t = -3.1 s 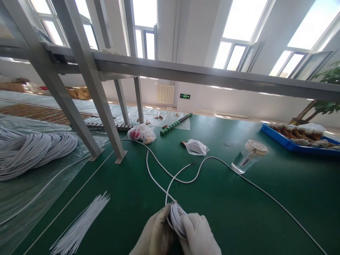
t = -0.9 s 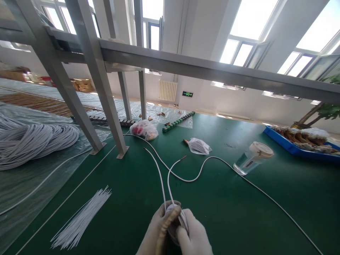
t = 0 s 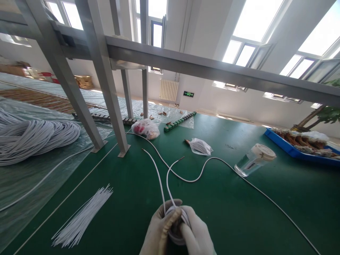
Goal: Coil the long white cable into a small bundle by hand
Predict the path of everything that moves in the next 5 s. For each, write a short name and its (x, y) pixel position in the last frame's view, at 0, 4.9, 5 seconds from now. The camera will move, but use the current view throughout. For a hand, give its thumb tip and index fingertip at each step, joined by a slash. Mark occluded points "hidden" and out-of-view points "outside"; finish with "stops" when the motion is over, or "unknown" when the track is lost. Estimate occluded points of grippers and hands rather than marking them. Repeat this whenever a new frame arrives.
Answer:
left hand: (178, 206)/(178, 205) (170, 201)/(170, 202) (172, 202)/(171, 203)

